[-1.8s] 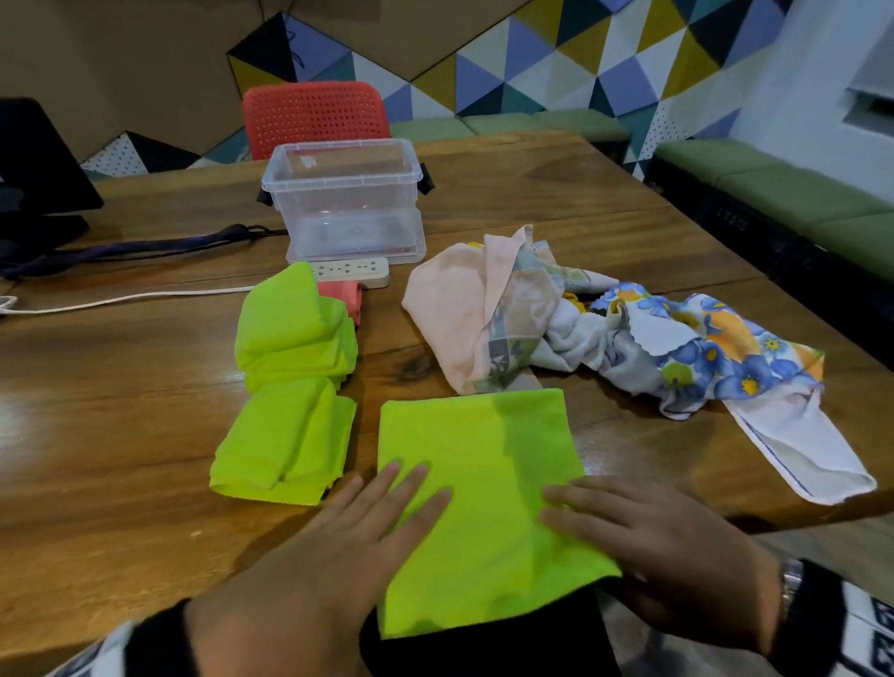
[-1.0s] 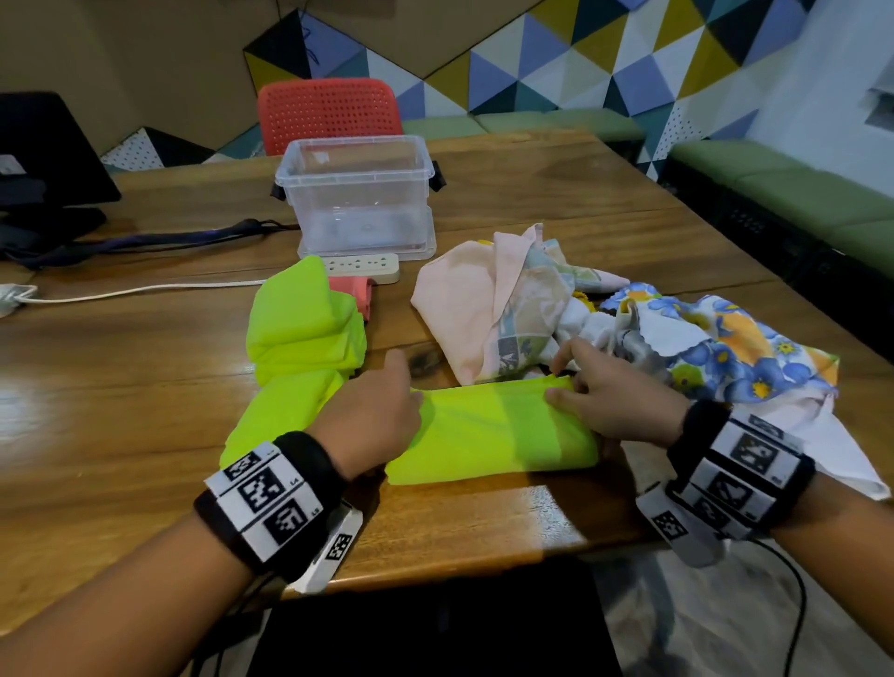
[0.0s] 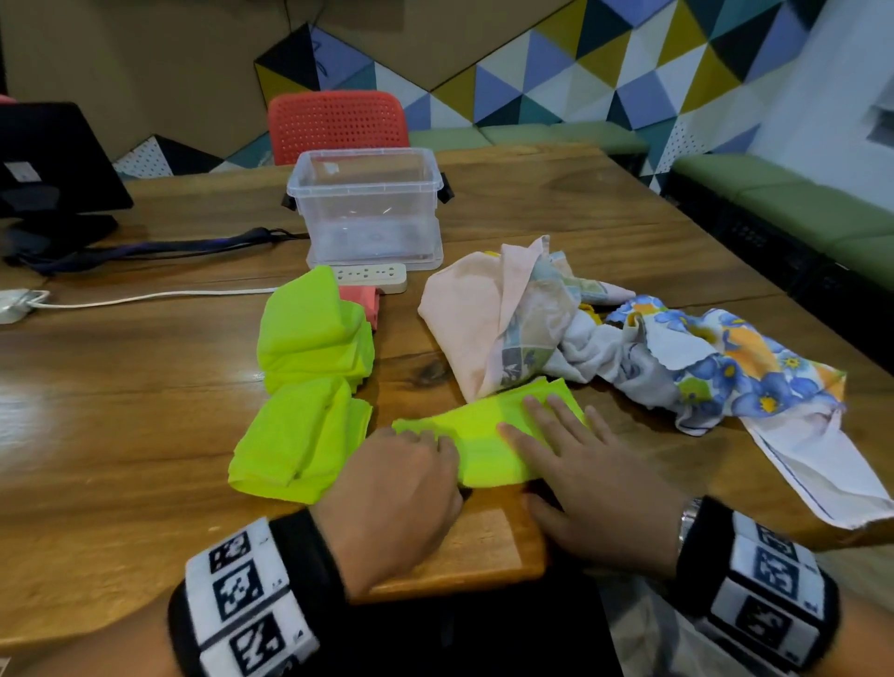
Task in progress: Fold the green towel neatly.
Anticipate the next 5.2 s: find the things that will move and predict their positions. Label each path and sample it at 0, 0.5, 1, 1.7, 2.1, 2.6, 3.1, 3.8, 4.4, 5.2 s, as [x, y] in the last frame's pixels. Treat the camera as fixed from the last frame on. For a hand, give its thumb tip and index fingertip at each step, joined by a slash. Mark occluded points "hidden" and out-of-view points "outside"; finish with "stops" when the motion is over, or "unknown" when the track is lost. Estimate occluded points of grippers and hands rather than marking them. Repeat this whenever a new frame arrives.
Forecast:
neon green towel: [492, 437] [516, 497] [506, 498] [544, 440] [545, 439] [552, 452] [417, 400] [270, 397] [271, 412] [259, 433]
left hand: [462, 499]/[433, 491] [429, 562]/[500, 483] [387, 586]/[455, 508] [533, 432]/[520, 418] [523, 419]/[507, 402] [530, 430]/[498, 403] [278, 506]/[294, 405] [251, 403]/[247, 357] [283, 419]/[299, 375] [276, 366]/[286, 349]
right hand: [533, 506]/[509, 431] [518, 582]/[508, 538] [508, 580]/[500, 540] [564, 442]/[564, 428] [574, 429]/[586, 429] [567, 449]/[550, 425] [470, 434]/[451, 357] [306, 400]/[335, 349] [305, 415]/[298, 374] [302, 445]/[289, 394]

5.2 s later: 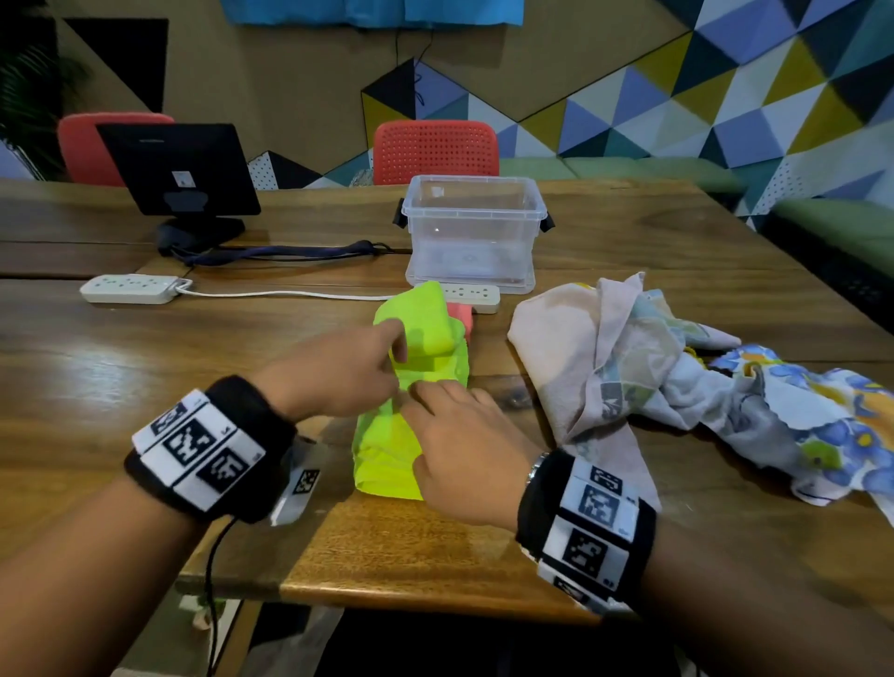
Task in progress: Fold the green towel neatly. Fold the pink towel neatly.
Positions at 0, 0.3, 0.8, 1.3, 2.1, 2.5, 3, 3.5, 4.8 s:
neon green towel: [394, 430] [408, 396] stops
pale pink patterned towel: [595, 360] [595, 360] [595, 360] [595, 360] [595, 360] [595, 360] [595, 360] [595, 360] [687, 296]
left hand: [393, 370]/[403, 356] [453, 313]/[442, 293] [455, 350]/[461, 322] [461, 353]/[465, 323] [453, 300]/[450, 278] [441, 276]/[439, 259] [434, 275]/[433, 265] [452, 259]/[448, 251] [668, 178]/[723, 99]
right hand: [413, 448]/[402, 398] [390, 445]/[388, 401] [396, 478]/[375, 409] [402, 476]/[383, 401] [378, 450]/[384, 378] [375, 444]/[379, 368] [426, 414]/[420, 392] [419, 410]/[417, 390] [802, 126]/[792, 118]

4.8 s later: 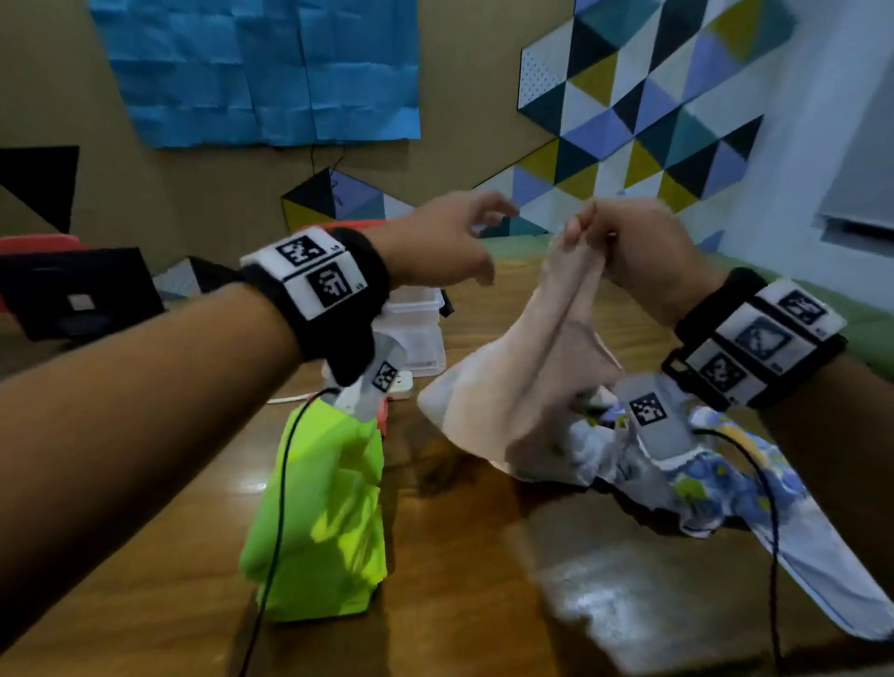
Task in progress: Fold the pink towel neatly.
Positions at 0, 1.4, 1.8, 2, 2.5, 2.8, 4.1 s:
pale pink patterned towel: [534, 377] [581, 276] [566, 335] [560, 343] [540, 340] [544, 340] [517, 393]
left hand: [502, 284]/[532, 223] [460, 208]/[449, 188] [466, 281]/[490, 271] [479, 257]/[462, 277] [431, 216]/[389, 235] [420, 227]/[395, 236] [520, 291]/[506, 259]
right hand: [584, 242]/[572, 240] [706, 155]/[710, 182] [661, 161]/[698, 194] [673, 193]/[745, 222] [751, 276]/[789, 282] [760, 236]/[762, 243] [528, 279]/[529, 287]

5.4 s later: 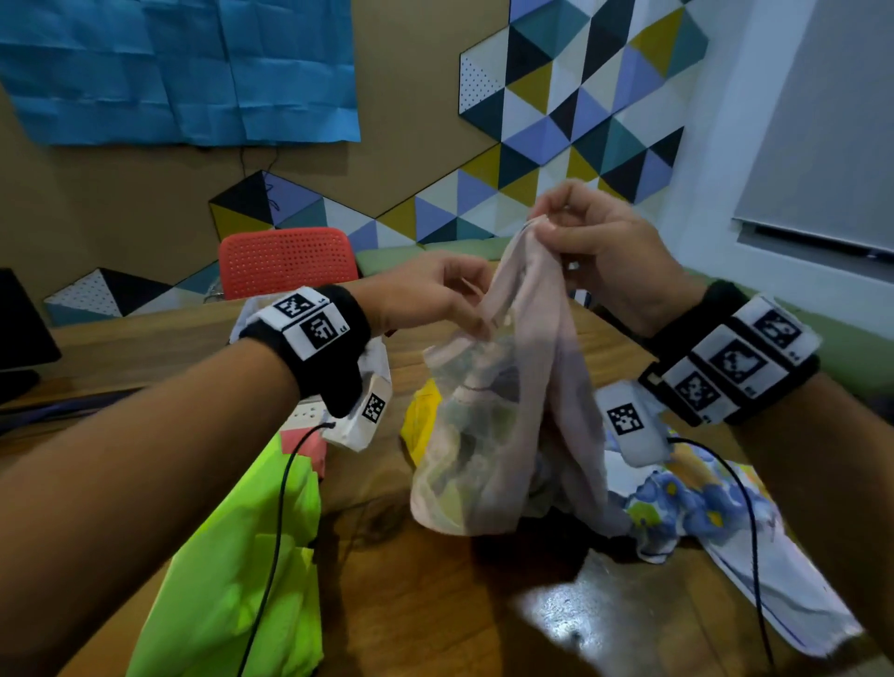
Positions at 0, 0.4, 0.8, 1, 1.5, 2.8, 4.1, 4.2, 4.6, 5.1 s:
pale pink patterned towel: [514, 398] [570, 371] [555, 362] [536, 374] [498, 353] [482, 547] [489, 602] [489, 602] [488, 609] [485, 657]
left hand: [483, 338]/[494, 310] [496, 372]/[516, 353] [429, 299]/[427, 291] [401, 279]/[403, 271] [375, 164]/[366, 176] [365, 446]/[366, 434] [387, 613]/[389, 597] [394, 591]/[415, 551] [376, 659]/[438, 510] [416, 598]/[424, 558]
right hand: [537, 225]/[539, 221] [639, 154]/[641, 146] [663, 190]/[671, 183] [654, 228]/[645, 216] [708, 172]/[687, 200] [603, 441]/[598, 443] [593, 595]/[579, 577] [563, 586]/[546, 540] [566, 666]/[545, 566] outside/[527, 612]

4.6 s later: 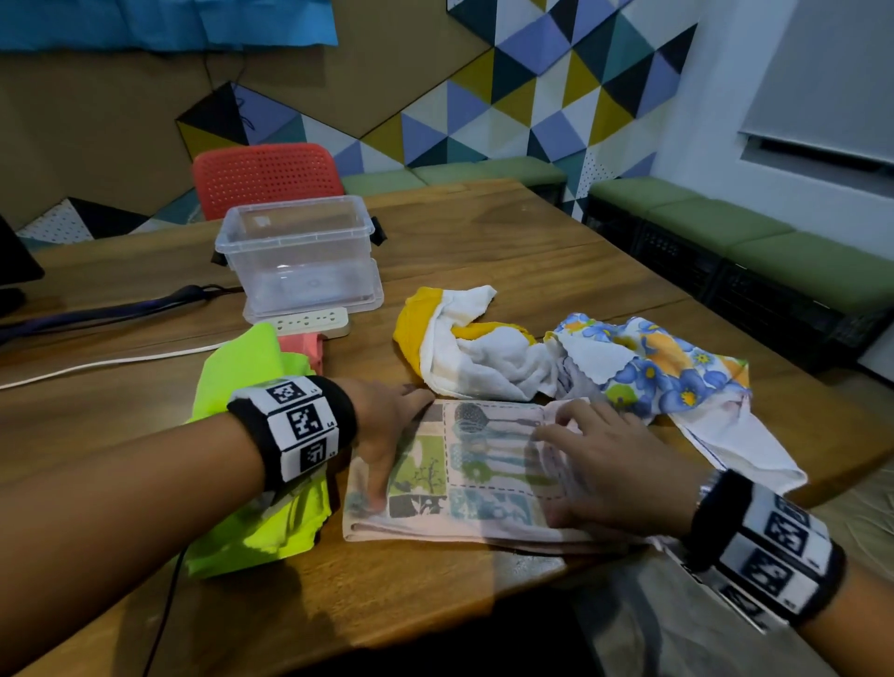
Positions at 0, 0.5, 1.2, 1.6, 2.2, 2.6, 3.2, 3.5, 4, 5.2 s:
pale pink patterned towel: [478, 472] [475, 506] [512, 468] [541, 454] [559, 460] [562, 472] [476, 505] [485, 508] [517, 455] [519, 471]
left hand: [379, 509]/[432, 397] [413, 466]/[419, 436] [404, 415]/[461, 421] [487, 402]/[499, 400] [536, 405]/[514, 392] [537, 451]/[548, 430] [444, 484]/[444, 477] [385, 571]/[472, 504] [468, 472]/[493, 442] [497, 443]/[493, 441]
right hand: [545, 512]/[530, 439] [535, 519]/[512, 469] [530, 470]/[506, 475] [599, 454]/[571, 432] [604, 481]/[630, 441] [608, 478]/[596, 458] [500, 629]/[492, 519] [543, 609]/[516, 534] [565, 501]/[556, 459] [521, 434]/[547, 443]

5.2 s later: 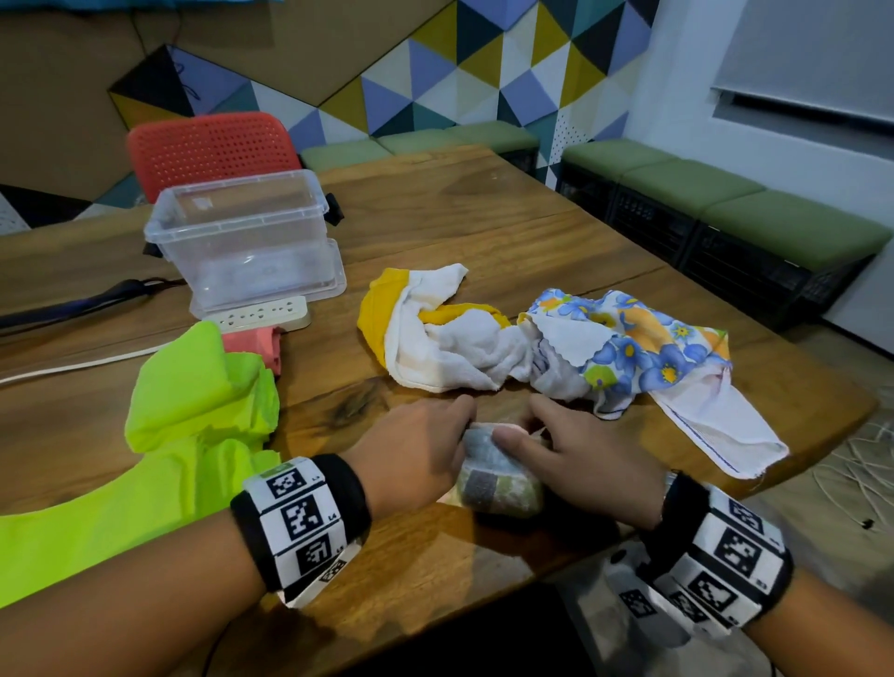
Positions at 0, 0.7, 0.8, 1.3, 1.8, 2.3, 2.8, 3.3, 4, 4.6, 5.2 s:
pale pink patterned towel: [496, 469] [378, 418] [362, 393] [311, 370] [311, 382] [324, 374] [315, 374] [309, 375] [321, 372] [324, 371] [327, 376]
left hand: [471, 439]/[467, 436] [359, 378]/[386, 376] [344, 345]/[375, 327] [272, 262]/[296, 221] [281, 387]/[304, 349] [316, 377]/[297, 359] [307, 377]/[295, 358] [310, 374]/[295, 354] [317, 380]/[301, 364] [330, 388]/[311, 324] [329, 391]/[306, 356]
right hand: [496, 430]/[524, 436] [394, 386]/[420, 351] [380, 371]/[403, 334] [320, 381]/[308, 352] [308, 380]/[316, 356] [328, 385]/[327, 358] [310, 393]/[330, 365] [303, 394]/[326, 367] [324, 388]/[319, 346] [324, 389]/[325, 341] [344, 343]/[328, 321]

